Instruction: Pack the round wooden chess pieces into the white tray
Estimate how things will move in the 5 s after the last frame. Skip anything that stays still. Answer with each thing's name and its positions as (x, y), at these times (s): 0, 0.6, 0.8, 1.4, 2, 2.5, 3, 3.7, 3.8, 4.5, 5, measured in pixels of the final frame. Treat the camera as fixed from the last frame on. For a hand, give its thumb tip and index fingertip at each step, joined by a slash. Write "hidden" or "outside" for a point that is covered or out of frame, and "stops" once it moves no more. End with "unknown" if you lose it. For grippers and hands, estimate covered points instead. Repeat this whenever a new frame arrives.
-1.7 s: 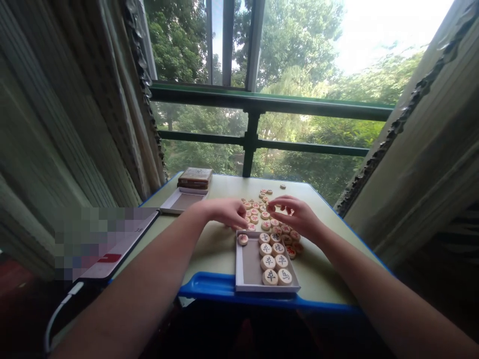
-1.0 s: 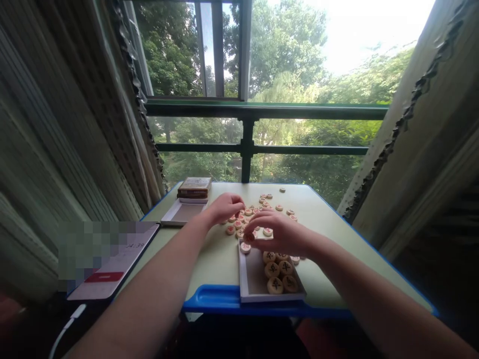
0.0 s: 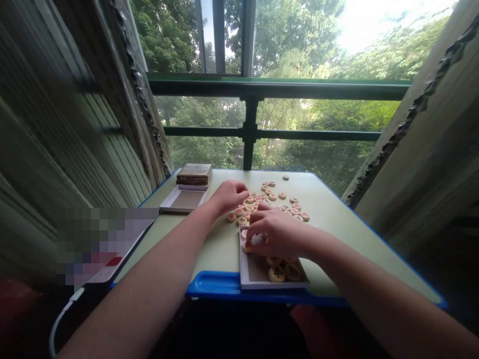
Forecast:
left hand: (246, 194)/(248, 198) (247, 196)/(248, 200) (246, 196)/(247, 200) (247, 197)/(248, 200) (238, 185)/(239, 189) (219, 191)/(227, 186) (222, 197)/(224, 194) (234, 196)/(232, 194) (238, 198)/(237, 197) (246, 203)/(252, 203) (243, 203)/(250, 203)
right hand: (249, 246)/(250, 245) (248, 245)/(247, 244) (249, 246)/(247, 246) (249, 244)/(248, 242) (251, 221)/(253, 224) (267, 202)/(266, 204) (266, 203)/(265, 206) (282, 195)/(280, 192) (282, 198)/(280, 198) (263, 202)/(260, 202) (263, 203)/(260, 203)

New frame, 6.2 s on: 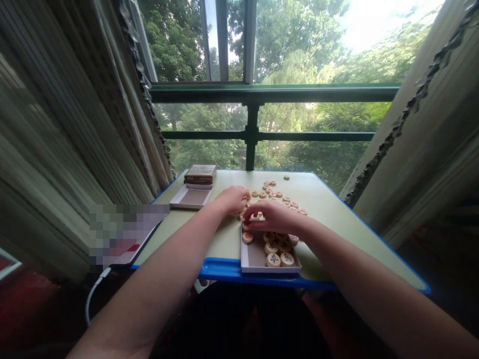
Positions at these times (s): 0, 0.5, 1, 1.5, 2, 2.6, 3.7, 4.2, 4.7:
round wooden chess piece: hidden hidden hidden hidden hidden hidden (246, 196) (256, 194) (258, 192)
left hand: (244, 200)/(249, 200) (245, 200)/(250, 199) (236, 193)/(248, 184) (234, 198)/(239, 191) (239, 201)/(241, 198) (241, 201)/(247, 197) (246, 199)/(247, 194) (261, 199)/(255, 192) (263, 199)/(257, 193)
right hand: (248, 225)/(244, 223) (249, 226)/(246, 226) (251, 224)/(247, 222) (266, 201)/(262, 201) (260, 204)/(256, 203) (262, 203)/(259, 202) (262, 202)/(257, 200) (258, 193)/(256, 198) (259, 190)/(258, 195)

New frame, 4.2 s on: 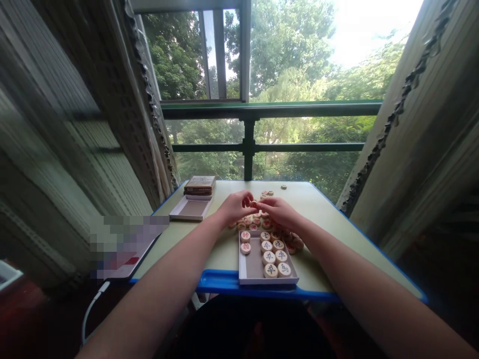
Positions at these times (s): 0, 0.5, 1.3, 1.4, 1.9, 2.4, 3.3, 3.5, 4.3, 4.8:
left hand: (258, 210)/(253, 203) (260, 209)/(254, 204) (246, 211)/(243, 206) (245, 211)/(242, 207) (249, 213)/(244, 215) (253, 217)/(246, 215) (250, 213)/(255, 216) (248, 213)/(254, 215) (261, 215)/(256, 221) (257, 210)/(254, 217)
right hand: (255, 204)/(254, 209) (256, 201)/(255, 206) (259, 213)/(257, 213) (261, 212)/(258, 211) (274, 202)/(270, 202) (287, 215)/(288, 219) (264, 217)/(265, 217) (265, 215)/(263, 215) (270, 216)/(268, 216) (270, 218)/(265, 215)

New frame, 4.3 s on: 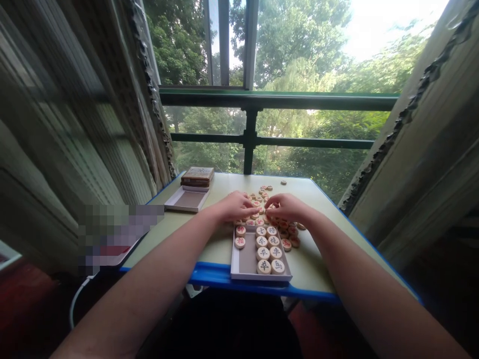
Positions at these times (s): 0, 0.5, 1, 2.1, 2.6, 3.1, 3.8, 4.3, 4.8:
left hand: (258, 210)/(253, 216) (254, 205)/(251, 212) (243, 202)/(251, 201) (228, 199)/(235, 199) (236, 208)/(236, 206) (233, 205)/(235, 202) (235, 212)/(234, 207) (244, 221)/(245, 217) (249, 222)/(251, 217)
right hand: (268, 212)/(265, 211) (267, 213)/(262, 210) (268, 212)/(260, 206) (262, 208)/(257, 208) (259, 209)/(255, 210) (261, 209)/(256, 210) (267, 211)/(264, 212) (294, 248)/(293, 240) (285, 242)/(286, 235)

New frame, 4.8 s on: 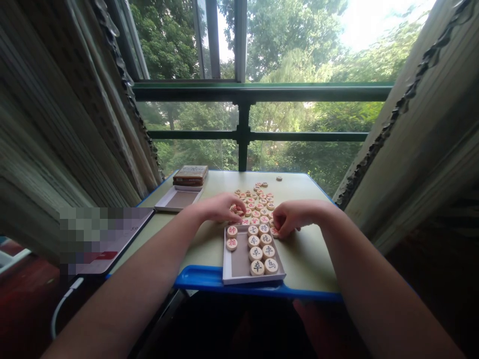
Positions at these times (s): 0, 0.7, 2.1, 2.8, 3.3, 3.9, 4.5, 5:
round wooden chess piece with red marking: hidden hidden hidden (297, 217) (288, 208) (265, 205) (263, 200) (255, 201)
left hand: (243, 221)/(245, 215) (244, 218)/(246, 217) (243, 208)/(253, 207) (249, 204)/(257, 206) (250, 201)/(258, 202) (260, 209)/(263, 202) (260, 203)/(260, 198) (257, 204)/(257, 200)
right hand: (279, 241)/(281, 232) (268, 222)/(257, 219) (263, 204)/(266, 205) (297, 219)/(294, 211) (285, 208)/(286, 205) (267, 209)/(268, 203) (271, 203)/(269, 196) (287, 205)/(282, 204)

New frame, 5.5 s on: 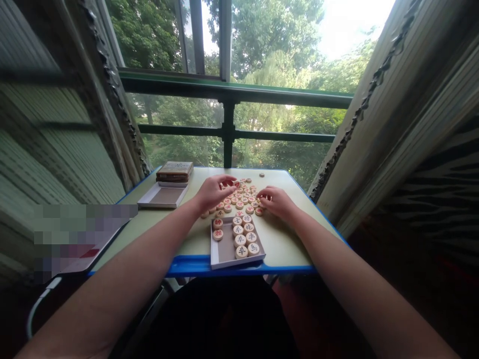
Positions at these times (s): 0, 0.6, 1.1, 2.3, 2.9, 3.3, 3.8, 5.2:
round wooden chess piece: hidden hidden hidden hidden (235, 189) (228, 197) (233, 197) (231, 194)
left hand: (239, 188)/(237, 182) (218, 180)/(218, 183) (220, 190)/(221, 190) (214, 203)/(217, 195) (212, 209)/(216, 201) (213, 206)/(217, 197) (216, 207)/(220, 198) (214, 218)/(210, 220)
right hand: (262, 198)/(256, 198) (258, 196)/(254, 197) (242, 191)/(234, 191) (237, 196)/(238, 195) (237, 189)/(234, 184) (231, 196)/(226, 192) (233, 193)/(229, 197) (231, 192)/(231, 199)

